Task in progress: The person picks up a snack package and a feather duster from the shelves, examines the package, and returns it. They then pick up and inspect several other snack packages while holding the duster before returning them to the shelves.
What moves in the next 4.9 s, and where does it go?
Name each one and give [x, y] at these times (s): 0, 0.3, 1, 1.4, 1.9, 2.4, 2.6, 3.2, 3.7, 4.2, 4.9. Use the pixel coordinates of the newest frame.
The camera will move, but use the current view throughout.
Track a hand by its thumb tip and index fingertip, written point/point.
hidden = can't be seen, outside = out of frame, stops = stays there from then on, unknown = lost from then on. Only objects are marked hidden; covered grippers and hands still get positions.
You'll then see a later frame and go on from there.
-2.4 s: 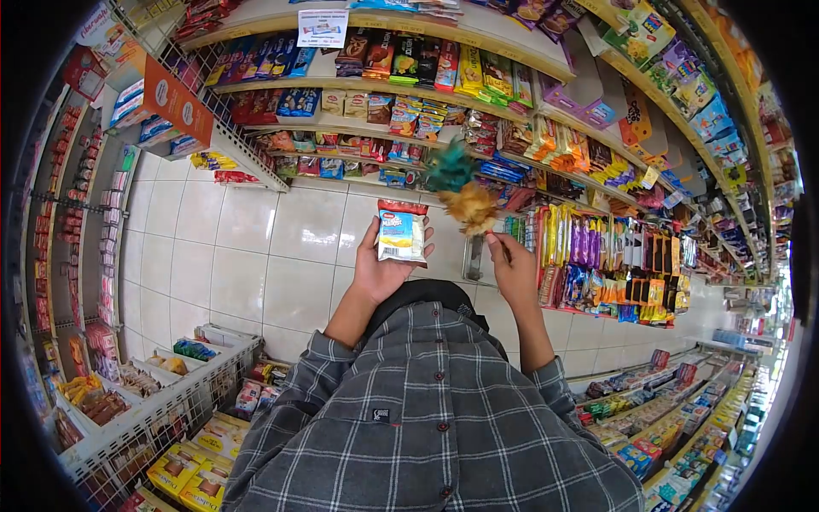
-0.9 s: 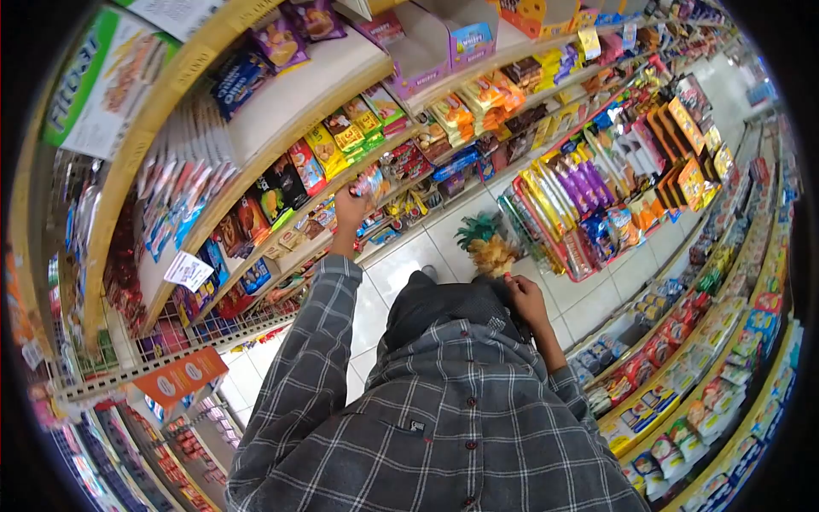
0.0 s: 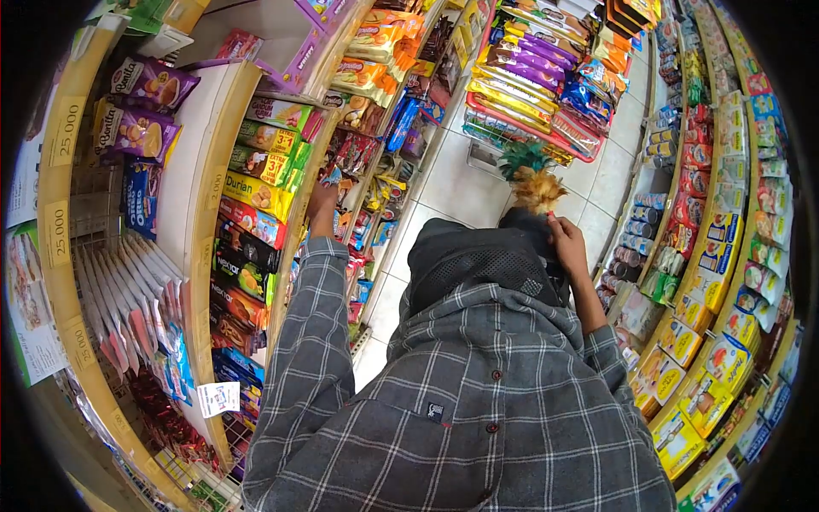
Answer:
green and tan feather duster: [534, 183] [527, 185] [531, 192] [532, 187] [538, 193] [519, 225] [504, 248] [492, 259] stops
blue and brown Malkist cracker packet: [329, 177] [323, 183] [322, 180] hidden hidden hidden hidden [314, 184] stops
left hand: [336, 183]/[314, 174] [326, 186]/[312, 181] [326, 185]/[304, 176] [378, 171]/[367, 159] [358, 161]/[348, 144] [359, 160]/[350, 151] [356, 149]/[345, 142] [371, 154]/[355, 148] [353, 158]/[345, 149] [351, 151]/[342, 146] [348, 149]/[343, 143]
right hand: [551, 217]/[547, 228] [544, 219]/[541, 230] [545, 226]/[542, 237] [546, 223]/[541, 232] [551, 228]/[547, 238] [536, 249]/[538, 260] [522, 267]/[528, 275] [513, 268]/[519, 271] [518, 262]/[524, 264] [516, 266]/[522, 269] [514, 268]/[519, 272]

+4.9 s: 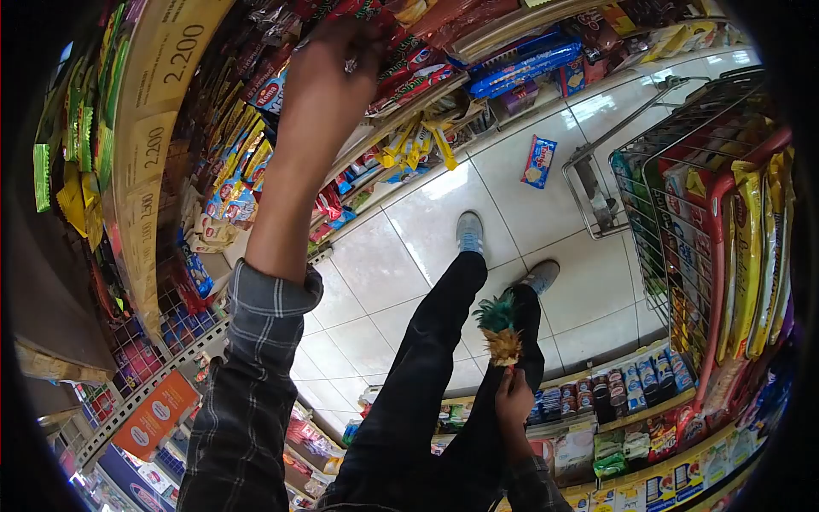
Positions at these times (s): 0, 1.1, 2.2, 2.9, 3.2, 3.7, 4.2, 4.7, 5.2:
left hand: [373, 48]/[372, 28] [353, 73]/[358, 49] [392, 55]/[372, 25] [373, 38]/[365, 21] [379, 45]/[367, 30] [389, 48]/[376, 8] [385, 53]/[366, 17] [406, 81]/[370, 18] [416, 100]/[373, 25]

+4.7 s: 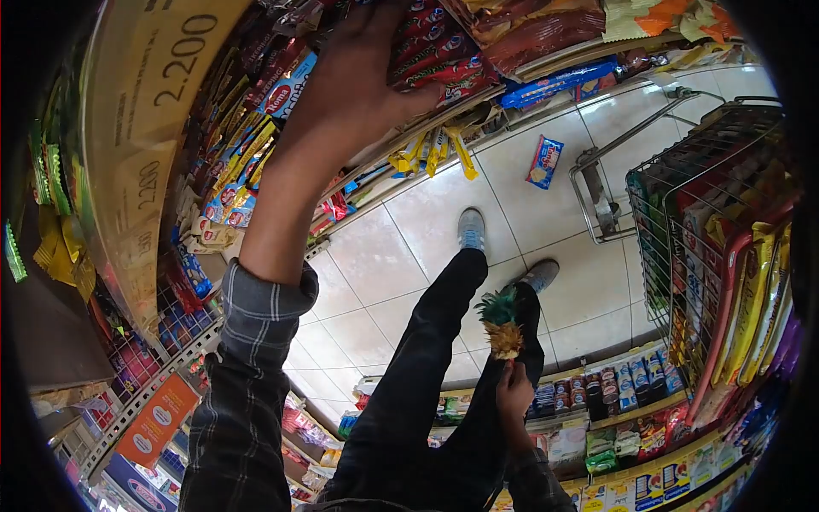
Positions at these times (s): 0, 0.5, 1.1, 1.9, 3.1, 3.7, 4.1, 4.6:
green and tan feather duster: [503, 330] [503, 331] [503, 332] [505, 335] [511, 339] [516, 341] [524, 339] [515, 253]
left hand: [444, 92]/[404, 14] [454, 115]/[406, 21] [446, 99]/[403, 16] [461, 85]/[448, 47] [290, 90]/[264, 59] [294, 109]/[273, 100] [297, 120]/[289, 108] [481, 383]/[476, 358]
right hand: [511, 365]/[512, 369] [511, 365]/[512, 369] [512, 366]/[512, 370] [513, 369]/[514, 374] [519, 373]/[520, 376] [525, 373]/[525, 377] [534, 371]/[535, 373] [525, 286]/[530, 291]

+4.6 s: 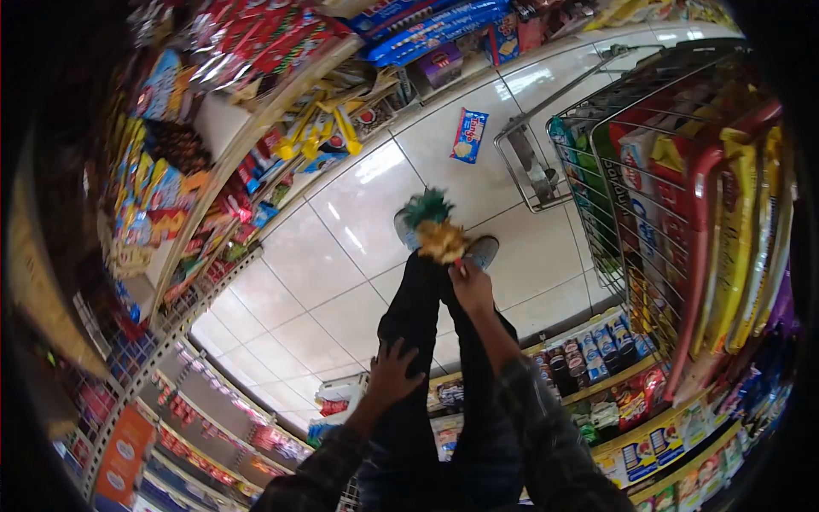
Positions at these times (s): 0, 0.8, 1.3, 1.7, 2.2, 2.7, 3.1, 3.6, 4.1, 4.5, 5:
green and tan feather duster: [438, 233] [459, 130] [491, 249] [518, 116] [527, 21] [538, 37] [575, 60] [606, 19] [595, 32] [571, 64] [532, 115]
blue Tango wafer pack: [468, 136] [467, 147] [477, 293] [416, 238] [438, 248] [412, 193] [432, 82] [469, 2] [453, 10] [442, 7] [425, 18]
left hand: [422, 377]/[414, 351] [359, 294]/[351, 287] [435, 287]/[434, 253] [395, 259]/[387, 248] [409, 278]/[409, 263] [370, 210]/[367, 190] [388, 113]/[365, 90] [441, 46]/outside [433, 64]/[442, 21] [451, 97]/[442, 33] [443, 101]/[373, 63]
right hand: [454, 267]/[461, 272] [450, 162]/[463, 161] [495, 303]/[498, 278] [499, 174]/[491, 180] outside/[457, 32] [473, 48]/[471, 62] [534, 93]/[509, 87] outside [555, 5]/[551, 1] outside outside/[511, 2]

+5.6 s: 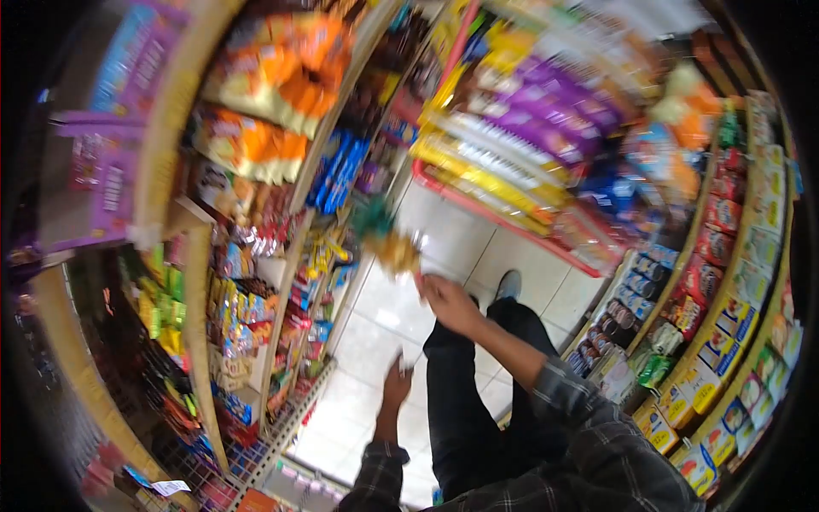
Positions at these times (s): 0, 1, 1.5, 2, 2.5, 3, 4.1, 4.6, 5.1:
green and tan feather duster: [388, 243] [691, 130] outside [364, 511] [284, 455] outside outside [271, 511] outside
blue and brown Malkist cracker packet: hidden hidden [555, 502] outside [327, 503] outside [322, 500] [315, 511] [307, 466]
left hand: [411, 366]/[400, 351] [405, 413]/[399, 390] outside/[530, 478] outside outside/[304, 502] outside outside outside outside
right hand: [420, 286]/[418, 286] [704, 243]/[720, 186] outside outside/[512, 506] [392, 496]/[357, 476] outside outside/[290, 509] outside/[280, 511] [250, 477]/[254, 472]

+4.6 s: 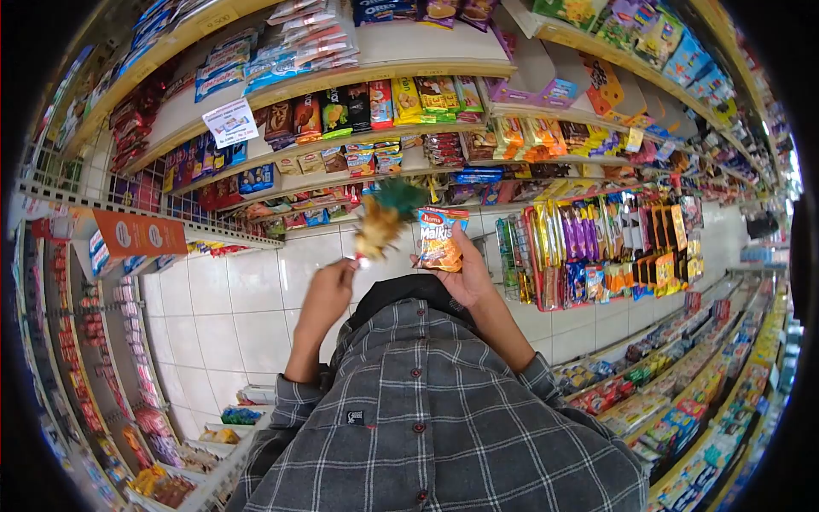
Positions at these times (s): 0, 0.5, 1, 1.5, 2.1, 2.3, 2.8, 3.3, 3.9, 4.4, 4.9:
green and tan feather duster: [383, 220] [454, 206] [451, 229] [390, 312] [400, 312] stops
blue and brown Malkist cracker packet: [442, 239] [466, 222] [435, 240] [448, 205] [419, 146] [413, 142] stops
left hand: [355, 259]/[357, 265] [447, 263]/[452, 261] [424, 279]/[417, 276] [398, 339]/[393, 341] [418, 332]/[396, 330] [414, 329]/[395, 326] [411, 327]/[395, 325] [412, 328]/[396, 327] [413, 327]/[397, 325] [412, 327]/[396, 325] [405, 323]/[394, 325]
right hand: [457, 224]/[430, 220] [477, 195]/[443, 197] [462, 209]/[426, 223] [456, 190]/[453, 193] [422, 151]/[426, 144] [415, 149]/[418, 137] [412, 150]/[408, 133] [411, 158]/[414, 140] [424, 151]/[433, 142] [425, 157]/[433, 145] [422, 273]/[422, 266]

